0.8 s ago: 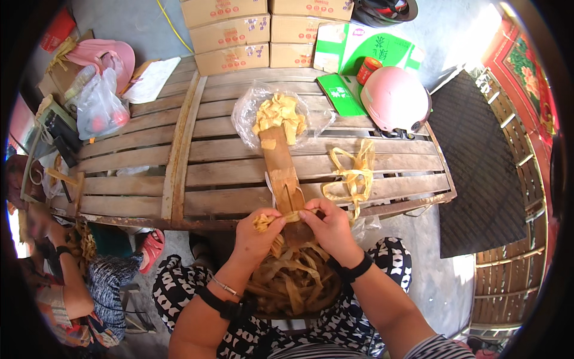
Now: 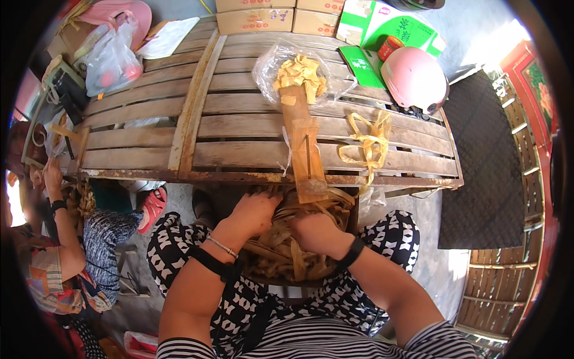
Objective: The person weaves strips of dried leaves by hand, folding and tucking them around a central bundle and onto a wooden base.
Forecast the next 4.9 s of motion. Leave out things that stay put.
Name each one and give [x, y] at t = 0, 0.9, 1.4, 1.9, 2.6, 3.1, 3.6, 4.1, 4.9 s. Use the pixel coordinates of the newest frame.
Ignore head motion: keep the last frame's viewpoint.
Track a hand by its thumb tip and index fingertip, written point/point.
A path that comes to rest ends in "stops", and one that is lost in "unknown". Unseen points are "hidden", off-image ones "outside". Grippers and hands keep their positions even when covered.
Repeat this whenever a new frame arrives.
long tan dried leaf strip: hidden [377, 239] [329, 238] [334, 180] [314, 222] [295, 200] [294, 206] [309, 215] [298, 211]
left hand: [270, 211]/[279, 201] [315, 257]/[324, 246] [314, 225]/[324, 214] [236, 160]/[246, 140] [309, 188]/[319, 172] [288, 184]/[295, 162] [287, 177]/[294, 174] [322, 221]/[336, 203] [301, 213]/[301, 209]
right hand: [300, 240]/[297, 225] [444, 220]/[432, 213] [345, 214]/[317, 201] [430, 201]/[413, 220] [318, 218]/[305, 207] [312, 212]/[308, 209] [315, 208]/[316, 208] [313, 210]/[313, 223] [313, 214]/[317, 210]

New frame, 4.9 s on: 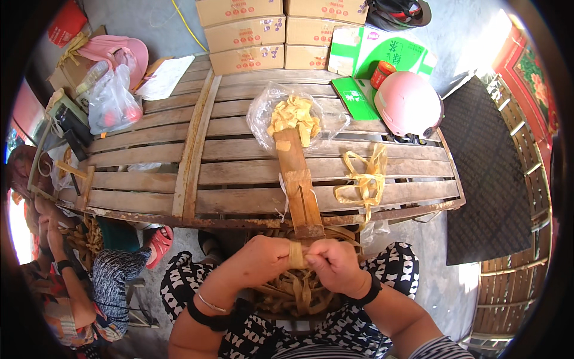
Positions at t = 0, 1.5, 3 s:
long tan dried leaf strip: [297, 255] [274, 223] [296, 255]
left hand: [300, 257]/[301, 252] [280, 215]/[278, 215] [294, 249]/[298, 247]
right hand: [311, 258]/[315, 254] [327, 217]/[333, 212] [309, 253]/[307, 270]

